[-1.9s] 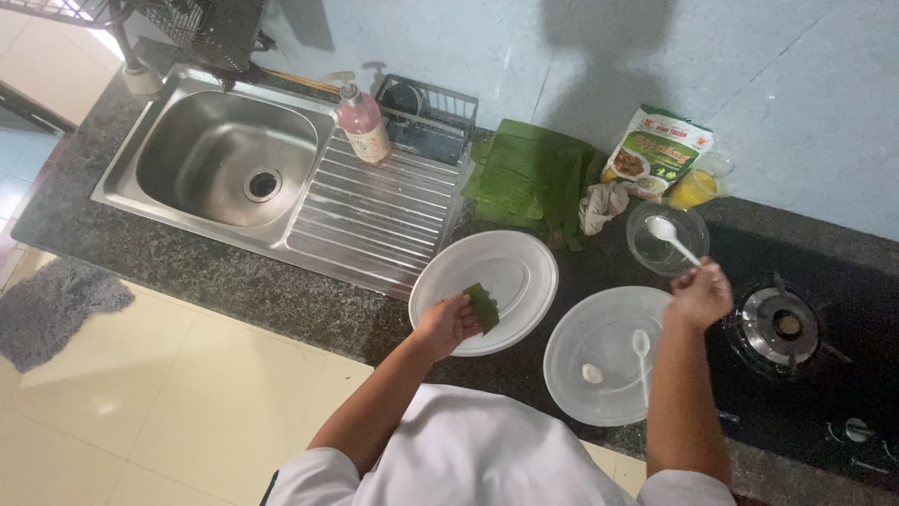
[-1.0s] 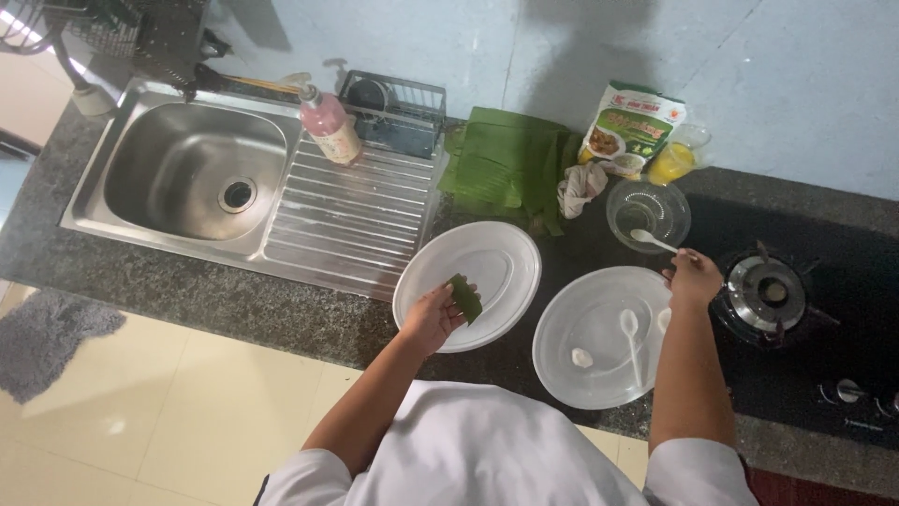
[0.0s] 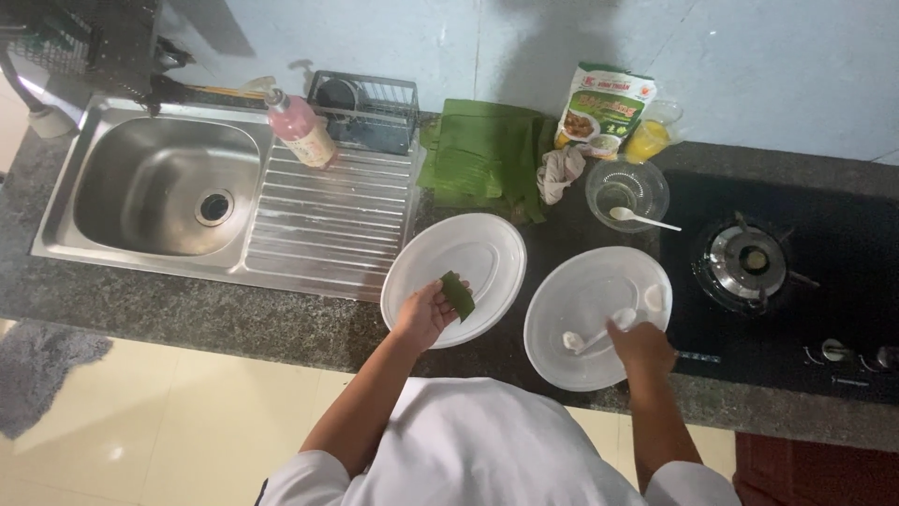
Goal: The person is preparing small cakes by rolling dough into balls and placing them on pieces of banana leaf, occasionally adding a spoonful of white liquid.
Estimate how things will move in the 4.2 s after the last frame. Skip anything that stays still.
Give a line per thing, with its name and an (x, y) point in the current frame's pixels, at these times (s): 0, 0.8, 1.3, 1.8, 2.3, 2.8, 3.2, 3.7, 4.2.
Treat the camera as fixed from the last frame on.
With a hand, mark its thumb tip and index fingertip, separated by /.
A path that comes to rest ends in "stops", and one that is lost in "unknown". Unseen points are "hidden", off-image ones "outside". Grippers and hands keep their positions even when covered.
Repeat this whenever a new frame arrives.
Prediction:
white plastic spoon: (608, 330) (522, 290) (467, 286) (475, 295) (583, 292) (605, 342) (606, 351) (591, 357) (586, 361)
left hand: (441, 281)/(456, 275) (432, 281)/(452, 283) (441, 286)/(452, 295) (440, 283)/(448, 294) (434, 288)/(446, 293) (445, 282)/(447, 276) (434, 271)/(428, 254) (534, 365)/(536, 361) (532, 368)/(531, 365)
right hand: (608, 320)/(630, 339) (530, 296)/(526, 290) (483, 280)/(488, 285) (486, 289)/(489, 289) (591, 301)/(595, 298) (609, 349)/(613, 348) (614, 357)/(619, 354) (598, 367)/(603, 369) (591, 373)/(596, 375)

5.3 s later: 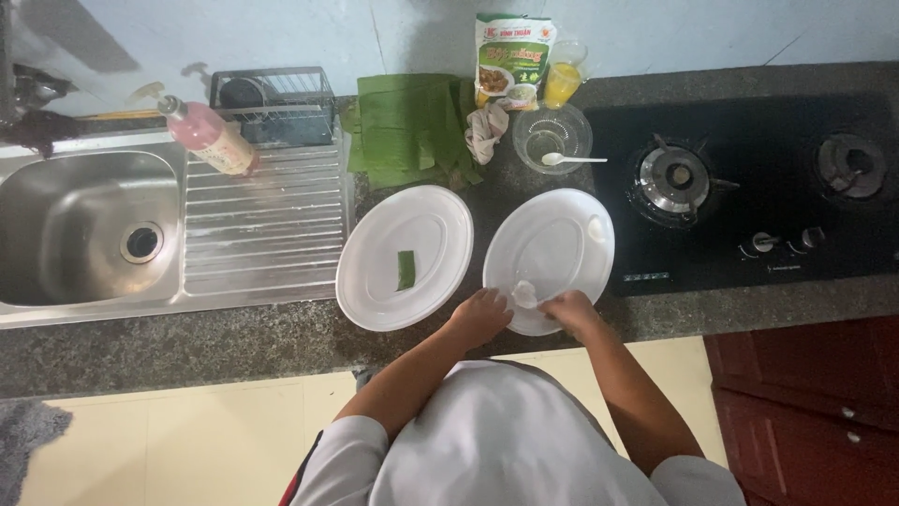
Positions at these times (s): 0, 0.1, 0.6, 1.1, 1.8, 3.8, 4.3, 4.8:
white plastic spoon: (535, 302) (537, 301) (510, 288) (475, 271) (488, 286) stops
small white dough ball: hidden hidden (494, 280) (433, 283) hidden hidden hidden hidden
left hand: (503, 317)/(501, 314) (502, 315)/(498, 316) (487, 270)/(497, 254) (431, 276)/(436, 252) (381, 278)/(364, 252) (305, 293)/(332, 266) (253, 307)/(250, 271) (271, 260)/(328, 269)
right hand: (541, 305)/(548, 315) (541, 305)/(555, 318) (516, 292)/(520, 294) (505, 269)/(510, 265) (533, 236)/(537, 220) (347, 298)/(296, 263) (341, 297)/(294, 263) (347, 305)/(306, 268)

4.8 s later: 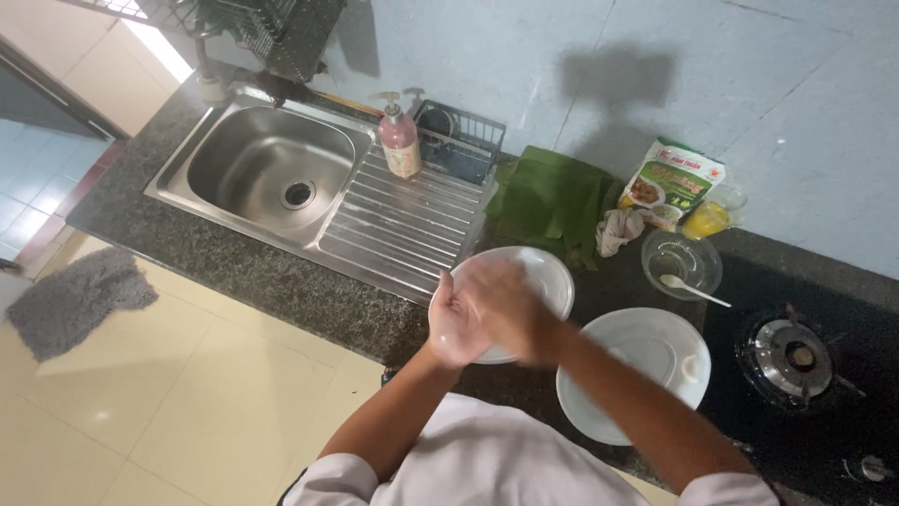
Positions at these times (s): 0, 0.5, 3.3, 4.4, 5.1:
small white dough ball: hidden hidden hidden (523, 320) (595, 351)
left hand: (442, 258)/(488, 286) (460, 261)/(504, 281) (471, 285)/(521, 280) (479, 288)/(508, 285) (499, 322)/(487, 300)
right hand: (472, 321)/(460, 276) (476, 305)/(459, 266) (499, 320)/(482, 279) (521, 326)/(521, 316) (592, 354)/(591, 349)

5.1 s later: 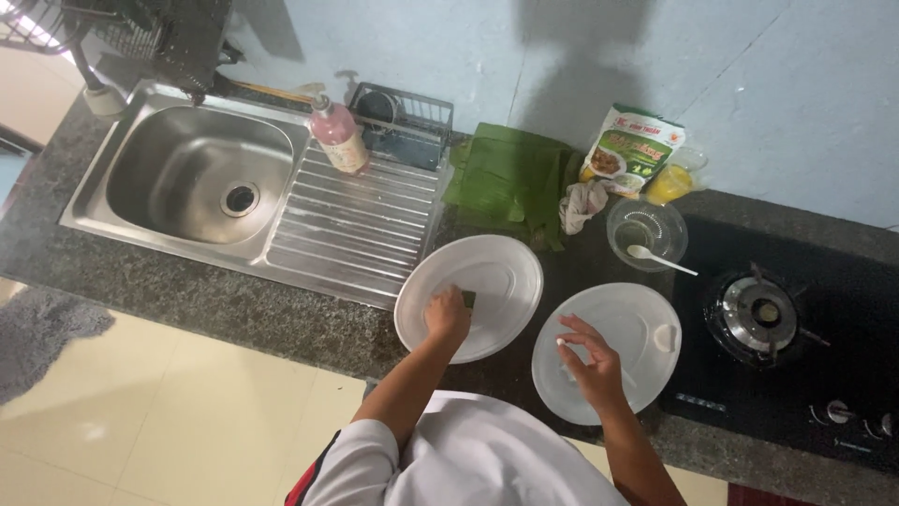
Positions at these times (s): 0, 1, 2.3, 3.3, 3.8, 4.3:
small banana leaf piece: (468, 299) (465, 291) (449, 322) (443, 327) (445, 324) (447, 319)
white plastic spoon: (627, 377) (627, 377) (627, 377) (627, 377) (618, 348) (653, 299)
small white dough ball: (560, 342) (537, 329) (450, 321) (442, 326) (443, 322) (446, 317)
left hand: (466, 312)/(451, 292) (473, 289)/(465, 286) (451, 316)/(445, 326) (428, 315)/(439, 317) stops
right hand: (558, 346)/(557, 340) (535, 337)/(536, 328) (460, 330)/(455, 322) (607, 344)/(623, 334) (606, 349)/(610, 349) (629, 326)/(631, 323)

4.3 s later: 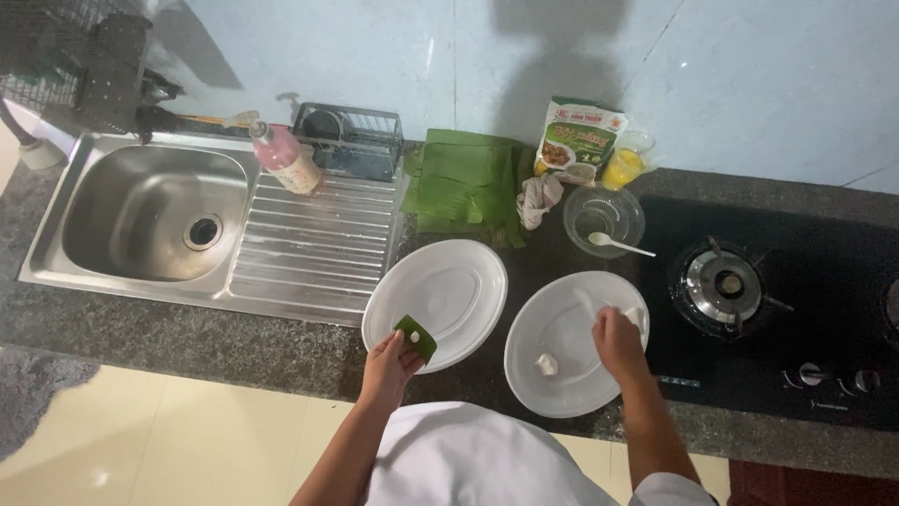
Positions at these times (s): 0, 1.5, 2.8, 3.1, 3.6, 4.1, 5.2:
small banana leaf piece: (416, 337) (414, 336) (428, 320) (454, 302) (434, 325) (428, 329) (435, 326)
white plastic spoon: (590, 308) (647, 143) (644, 135) (522, 248) (427, 356) (414, 368) (426, 356)
small white dough ball: (414, 336) (413, 333) (427, 317) (452, 299) (431, 321) (424, 326) (432, 324)
left hand: (401, 333)/(411, 331) (397, 328)/(407, 330) (410, 314)/(422, 315) (435, 294)/(446, 294) (411, 316)/(426, 318) (408, 321)/(419, 321) (420, 325)/(430, 320)
right hand: (600, 322)/(602, 318) (646, 167)/(650, 183) (639, 160)/(641, 166) (551, 261)/(550, 255) (473, 337)/(476, 331) (464, 347)/(466, 340) (468, 346)/(469, 340)

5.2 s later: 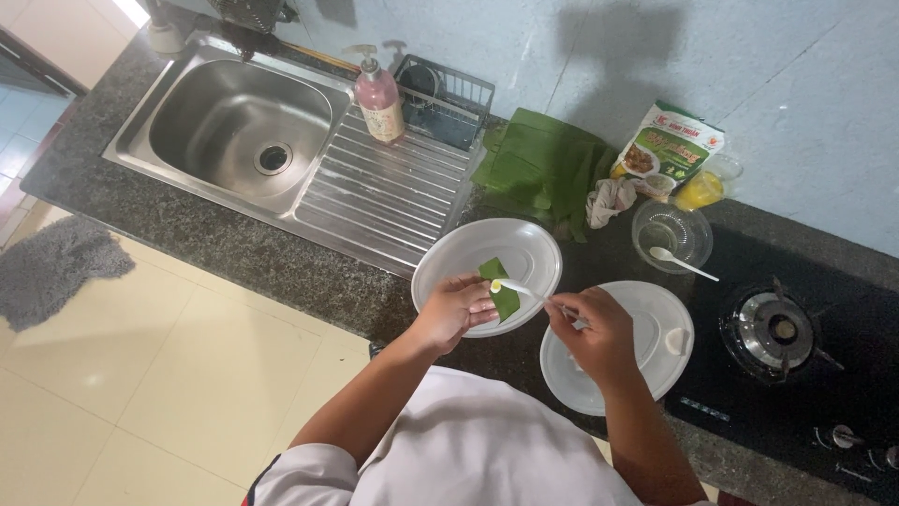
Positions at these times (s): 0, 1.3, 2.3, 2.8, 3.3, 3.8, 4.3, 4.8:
small banana leaf piece: (499, 290) (502, 296) (494, 295) (509, 280) (512, 282) (459, 321) (397, 309) (385, 314)
white plastic spoon: (532, 294) (533, 298) (736, 245) (728, 186) (728, 196) stops
small white dough ball: (496, 287) (500, 296) (495, 294) (509, 279) (512, 282) (458, 321) (396, 307) (384, 313)
left hand: (486, 284)/(493, 284) (486, 282)/(494, 287) (478, 281)/(491, 279) (489, 266)/(508, 270) (500, 283)/(513, 273) (456, 326)/(461, 324) (378, 317)/(391, 296) (366, 319)/(381, 305)
right hand: (547, 307)/(552, 301) (553, 309)/(554, 303) (738, 263)/(737, 259) (751, 193)/(749, 193) (678, 220)/(679, 217) (467, 298)/(463, 295) (416, 304)/(420, 303) (405, 315)/(406, 308)

